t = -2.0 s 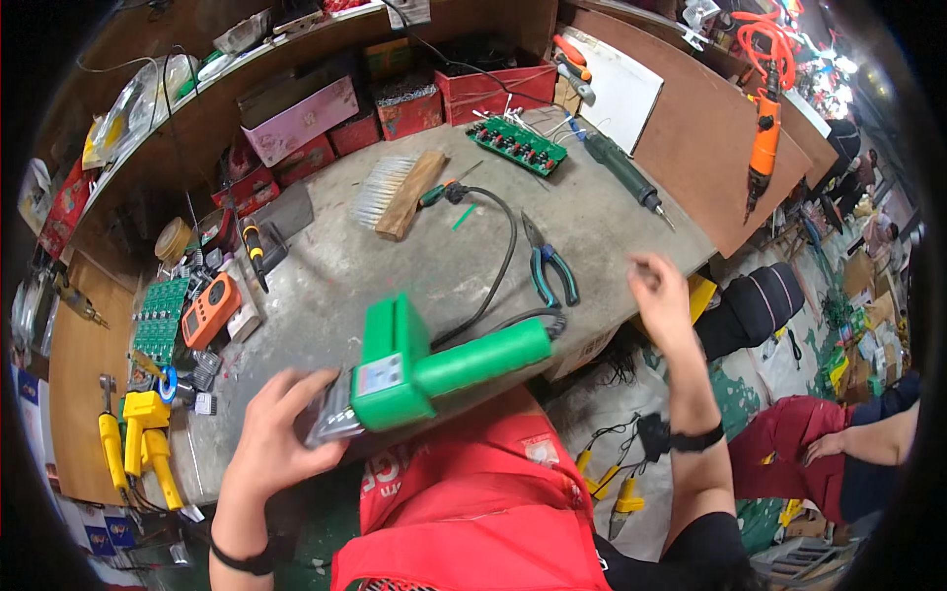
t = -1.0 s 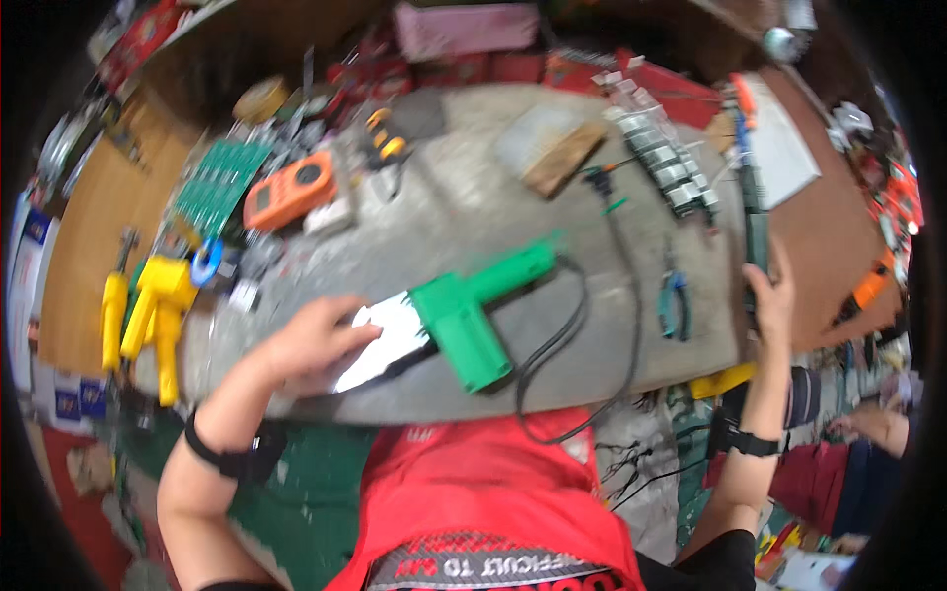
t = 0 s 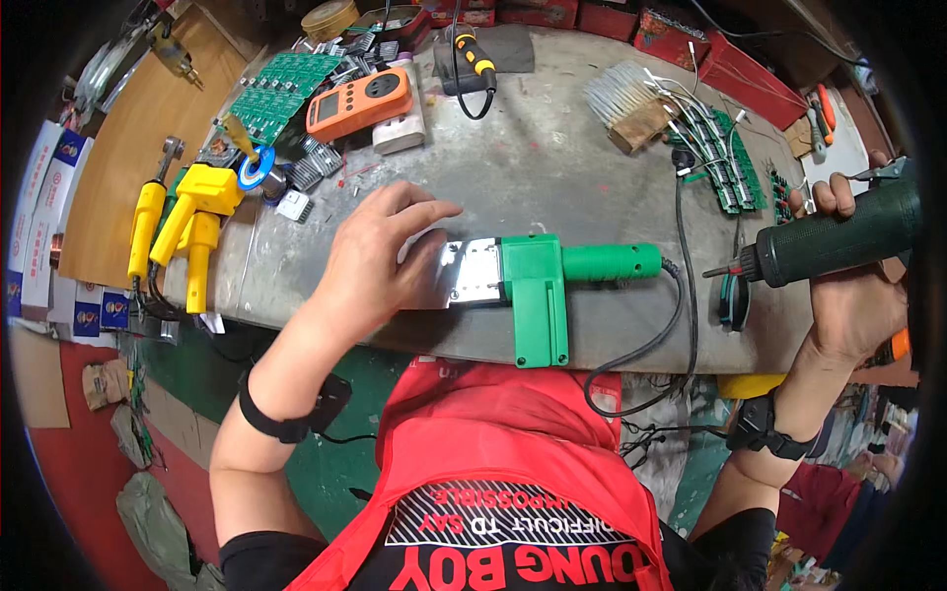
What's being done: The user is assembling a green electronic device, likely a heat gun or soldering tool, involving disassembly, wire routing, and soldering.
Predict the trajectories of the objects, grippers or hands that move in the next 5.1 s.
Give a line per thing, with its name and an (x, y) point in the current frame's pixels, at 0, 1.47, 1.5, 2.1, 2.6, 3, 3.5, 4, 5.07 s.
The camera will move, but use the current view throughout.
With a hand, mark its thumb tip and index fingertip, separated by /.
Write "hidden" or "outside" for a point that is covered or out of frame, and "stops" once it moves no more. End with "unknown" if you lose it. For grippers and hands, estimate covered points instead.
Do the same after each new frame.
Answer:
green pipe welder with metal heating plate: (491, 270) (487, 275) (487, 275) (490, 273) (485, 266) (500, 274) (495, 263) (410, 273) (391, 276)
green plastic housing cover: (545, 281) (521, 268) (519, 267) (519, 263) (550, 260) (558, 268) (554, 258) hidden (621, 254)
dark green electric screwdriver: (836, 239) (779, 230) (771, 230) (756, 228) (707, 158) (584, 113) (603, 128) (662, 272) (565, 256)
left hand: (436, 242)/(451, 215) (605, 285)/(603, 262) (606, 284)/(603, 263) (606, 283)/(603, 259) (554, 395)/(580, 316) (551, 361)/(574, 336) (551, 355)/(574, 330) (523, 357)/(530, 294) (530, 341)/(540, 285)
right hand: (909, 241)/(856, 146) (850, 220)/(758, 159) (847, 226)/(757, 169) (832, 238)/(732, 180) (855, 126)/(650, 46) (554, 51)/(535, 111) (632, 53)/(530, 73) (527, 396)/(545, 308) (454, 398)/(498, 292)

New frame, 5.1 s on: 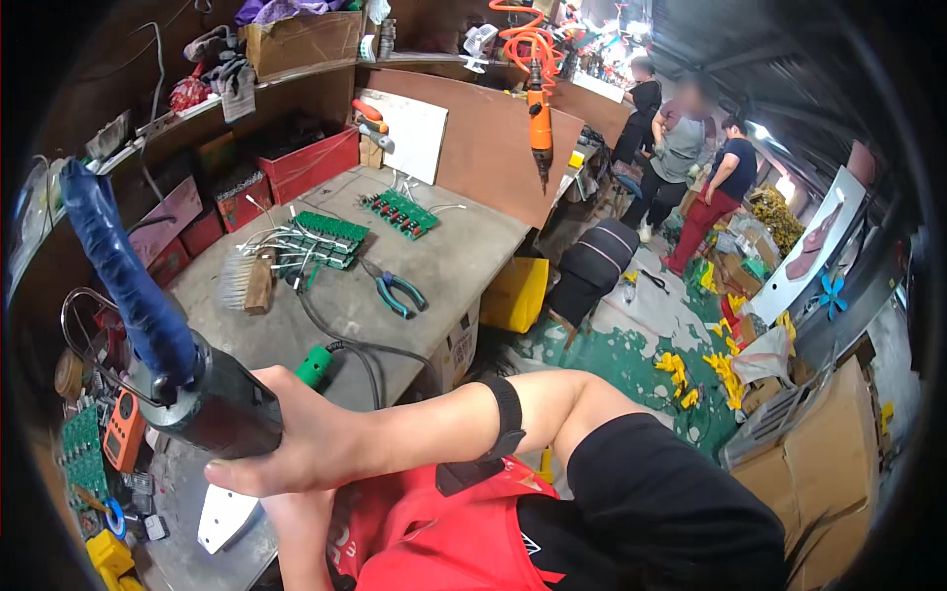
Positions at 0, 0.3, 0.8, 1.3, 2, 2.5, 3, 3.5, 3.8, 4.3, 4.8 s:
green pipe welder with metal heating plate: (231, 511) (235, 499) (253, 451) (256, 450) (267, 452) (268, 454) (265, 481) (260, 476) (256, 498) (269, 467) (269, 466)
green plastic housing cover: (312, 366) (309, 364) (275, 409) (273, 409) (286, 408) (285, 428) (294, 463) (292, 459) (288, 482) (295, 442) (296, 439)
dark green electric screwdriver: (210, 399) (231, 406) (246, 452) (259, 450) (274, 414) (335, 269) (332, 311) (333, 304) (325, 317) (369, 311) (372, 325)
left hand: (336, 466)/(297, 432) (341, 470)/(298, 429) (340, 469)/(303, 417) (343, 465)/(303, 413) (360, 447)/(318, 415) (309, 469)/(254, 434) (269, 488)/(242, 467) (267, 482)/(240, 461) (260, 500)/(238, 481) (299, 478)/(251, 441) (297, 473)/(253, 441)
right hand: (217, 484)/(205, 436) (222, 490)/(214, 435) (228, 447)/(228, 427) (246, 428)/(227, 420) (304, 419)/(256, 397) (334, 205)/(315, 220) (328, 278)/(311, 295) (328, 271)/(312, 291) (318, 285)/(303, 303) (385, 250)/(353, 264) (388, 264)/(362, 279)

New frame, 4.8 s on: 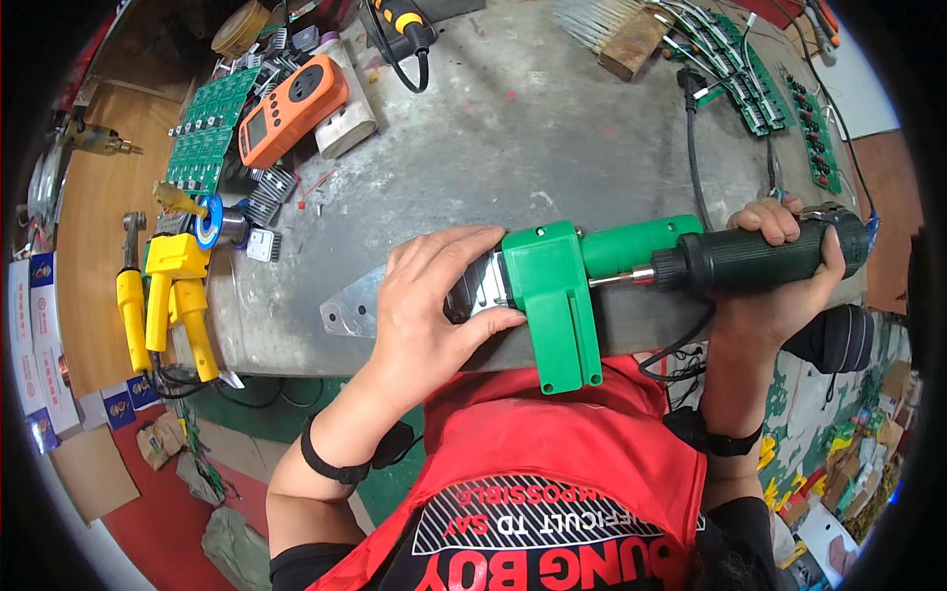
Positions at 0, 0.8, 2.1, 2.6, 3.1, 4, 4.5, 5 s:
green pipe welder with metal heating plate: (491, 284) (462, 284) (533, 278) (537, 274) (533, 275) (528, 279) (504, 277) (504, 277)
green plastic housing cover: (559, 284) (540, 285) (575, 291) (576, 298) (570, 300) (577, 302) (594, 245) (528, 129)
dark green electric screwdriver: (755, 256) (744, 261) hidden hidden hidden hidden hidden (859, 249)
left hand: (521, 319)/(497, 237) (516, 323)/(483, 238) (532, 317)/(514, 236) (533, 318)/(516, 236) (529, 319)/(515, 238) (532, 323)/(513, 243) (476, 278)/(468, 197) (516, 111)/(488, 83)
right hand: (830, 237)/(797, 208) (822, 238)/(790, 213) (604, 245)/(618, 228) (628, 297)/(628, 272) (620, 258)/(625, 239) (622, 244)/(633, 243) (642, 174)/(645, 175) (575, 93)/(578, 85)

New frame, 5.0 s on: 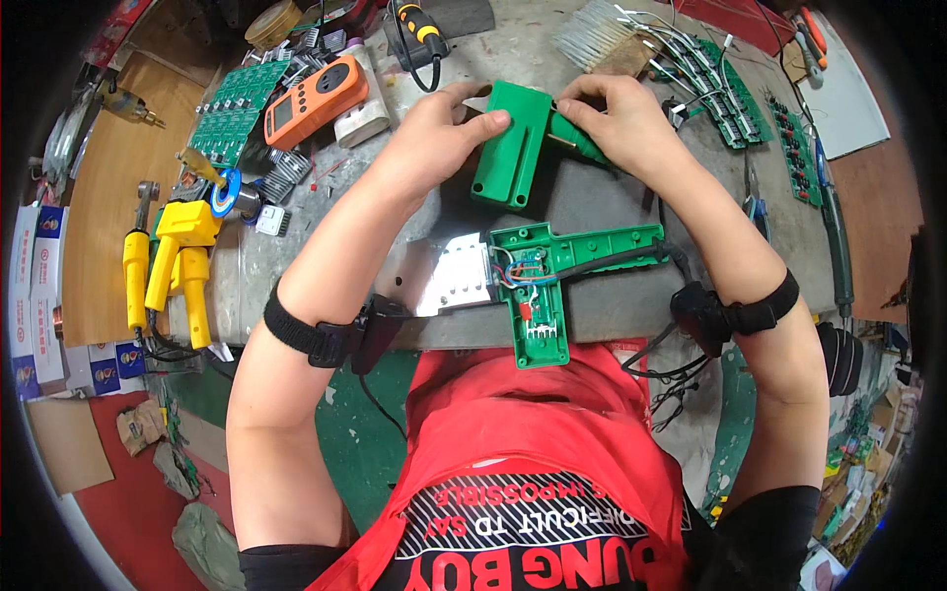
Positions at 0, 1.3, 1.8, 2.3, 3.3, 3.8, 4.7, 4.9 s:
green pipe welder with metal heating plate: (496, 269) (486, 273) (490, 274) (507, 281) (526, 276) (547, 272) stops
black power cord with plug: (673, 259) (611, 389) (672, 287) (691, 207) (708, 240) (693, 212) (689, 323) (692, 313)
left hand: (511, 118)/(489, 95) (469, 298)/(465, 270) (500, 307)/(483, 227) (511, 310)/(512, 254) (517, 319)/(517, 309) (524, 309)/(521, 289) stops
right hand: (563, 106)/(568, 100) outside (679, 315)/(675, 300) (677, 216)/(685, 193) (760, 229)/(758, 193) (583, 256)/(591, 241) (582, 271)/(593, 247) (588, 272)/(602, 256)

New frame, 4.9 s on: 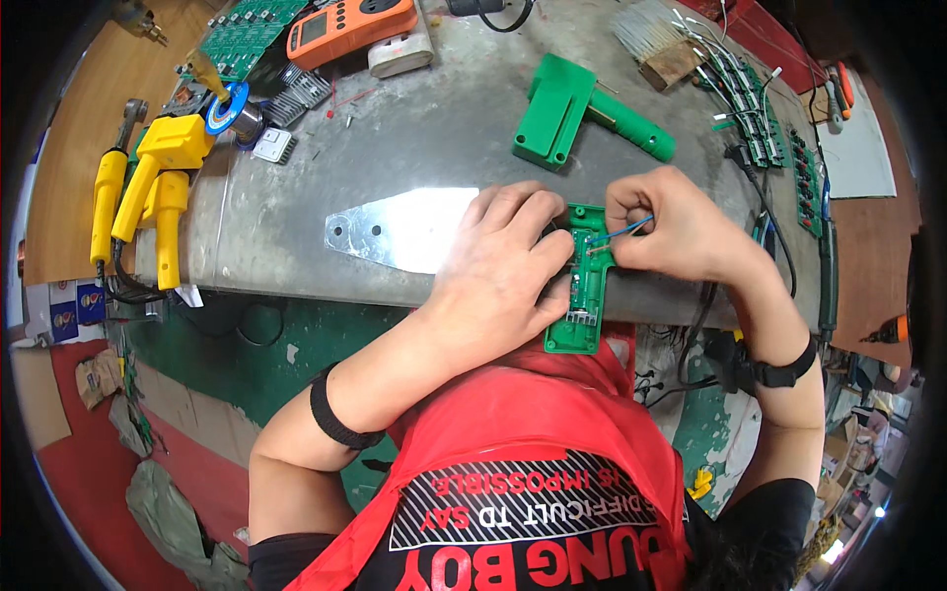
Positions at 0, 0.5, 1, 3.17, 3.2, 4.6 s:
green pipe welder with metal heating plate: (568, 245) (571, 246) (570, 242) (563, 240) (566, 241) (533, 234)
dark green electric screwdriver: (827, 273) (827, 273) hidden (823, 273) (832, 274) (757, 292)
black power cord with plug: (701, 310) (717, 290) (729, 293) (776, 248) stops
left hand: (552, 280)/(555, 252) (554, 281)/(556, 257) (553, 281)/(555, 257) (533, 288)/(553, 257) (539, 288)/(561, 260) (570, 328)/(573, 297)
right hand: (622, 251)/(635, 238) (605, 236)/(638, 232) (696, 171)/(707, 188) (818, 299)/(837, 279) (821, 300)/(841, 279) (863, 325)/(766, 182)

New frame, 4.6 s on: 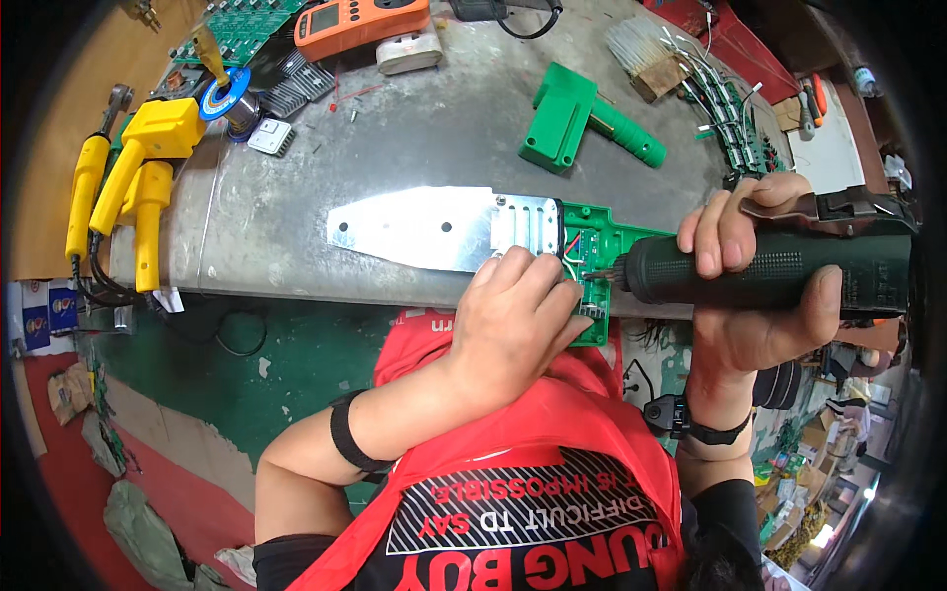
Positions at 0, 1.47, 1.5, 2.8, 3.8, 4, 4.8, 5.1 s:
green pipe welder with metal heating plate: (540, 232) (566, 238) (570, 238) (588, 236) (546, 230) (560, 238) (552, 240) (554, 242)
dark green electric screwdriver: (762, 270) (831, 301) (842, 298) (809, 240) stops
small circuit board with heat sink: (590, 278) (590, 278) (590, 278) (592, 289) (605, 249) (604, 256) stops
black and yellow soldering iron: hidden outside outside outside outside outside (699, 114) (744, 174)
left hand: (574, 324)/(579, 292) (559, 299)/(580, 277) (553, 292)/(577, 273) (560, 265)/(581, 254) (544, 166)/(547, 141) (569, 251)/(571, 233) (572, 253)/(585, 237) (577, 254)/(587, 242)
right hand: (850, 289)/(765, 181) (908, 318)/(871, 219) (905, 295)/(865, 212) (591, 327)/(604, 304) (614, 302)/(630, 274) (617, 310)/(629, 279) outside (768, 139)/(751, 147)

